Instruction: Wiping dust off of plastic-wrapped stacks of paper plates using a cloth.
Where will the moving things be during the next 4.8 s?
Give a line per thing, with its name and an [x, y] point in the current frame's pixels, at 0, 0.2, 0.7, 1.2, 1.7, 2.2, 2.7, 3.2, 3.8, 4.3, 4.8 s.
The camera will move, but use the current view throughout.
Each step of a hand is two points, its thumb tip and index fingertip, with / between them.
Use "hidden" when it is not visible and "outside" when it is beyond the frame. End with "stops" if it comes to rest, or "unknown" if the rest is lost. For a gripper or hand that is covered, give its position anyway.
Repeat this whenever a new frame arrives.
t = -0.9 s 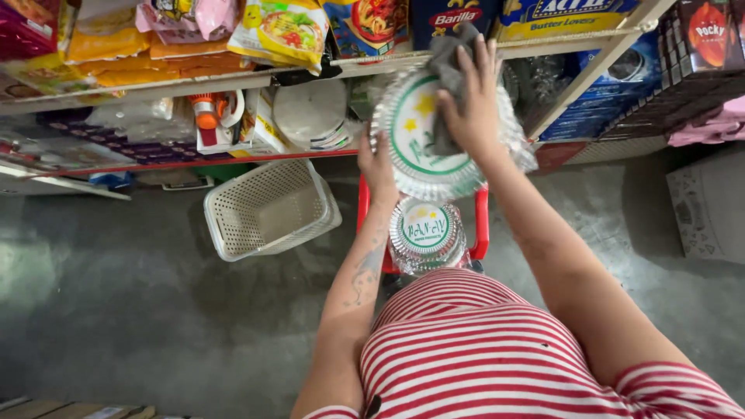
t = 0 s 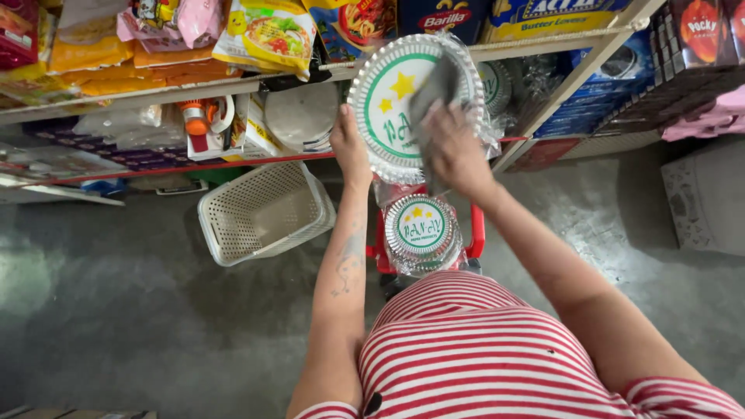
dark gray cloth: [433, 105] [433, 69] [399, 97] [422, 109] [482, 205] [528, 157] [509, 122] [478, 186] [454, 226] [458, 189] [463, 148]
wrapped stack of silver paper plates: [416, 109] [449, 120] [446, 109] [461, 153] [434, 171] [501, 100] [488, 73] [494, 79] stops
wrapped stack of silver paper plates: [419, 226] [419, 226] [419, 226] [419, 226] [419, 226] [419, 226] [419, 226] [419, 226] [426, 221] [455, 205] [463, 154]
left hand: [350, 110]/[365, 108] [376, 114]/[390, 117] [365, 108]/[385, 117] [392, 132]/[404, 136] [381, 161]/[389, 167] [466, 133]/[453, 132] [460, 100]/[443, 90] [424, 172]/[423, 161] [399, 234]/[393, 235] [441, 228]/[440, 215] [435, 204]/[435, 187]
right hand: [432, 145]/[422, 115] [406, 128]/[407, 90] [383, 151]/[377, 110] [394, 128]/[387, 96] [492, 233]/[473, 201] [523, 131]/[533, 128] [513, 93]/[523, 102] [476, 179]/[480, 173] [455, 229]/[465, 216] [449, 185]/[466, 166] [451, 134]/[451, 110]

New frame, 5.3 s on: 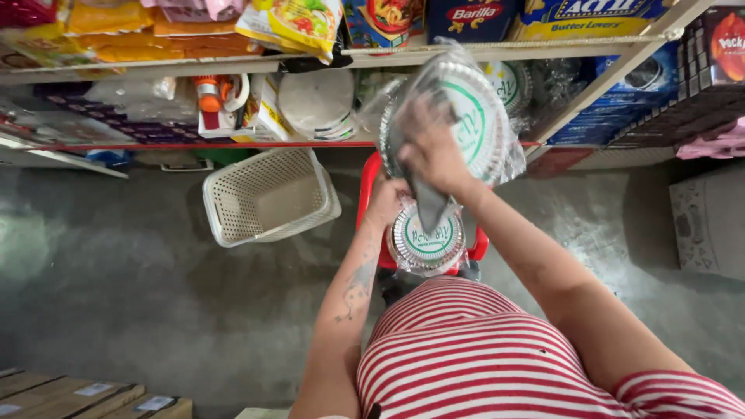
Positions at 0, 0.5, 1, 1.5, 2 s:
dark gray cloth: [419, 157] [414, 125] [386, 104] [404, 91] [475, 89]
wrapped stack of silver paper plates: [448, 126] [427, 123] [420, 91] [471, 120] [417, 94]
left hand: [412, 198]/[408, 194] [393, 182]/[386, 159] [377, 158]/[374, 124] [407, 176]/[399, 163] [367, 123]/[378, 108]
right hand: [401, 150]/[399, 119] [417, 120]/[413, 131] [375, 152]/[368, 116] [381, 147]/[378, 104] [455, 135]/[457, 94]

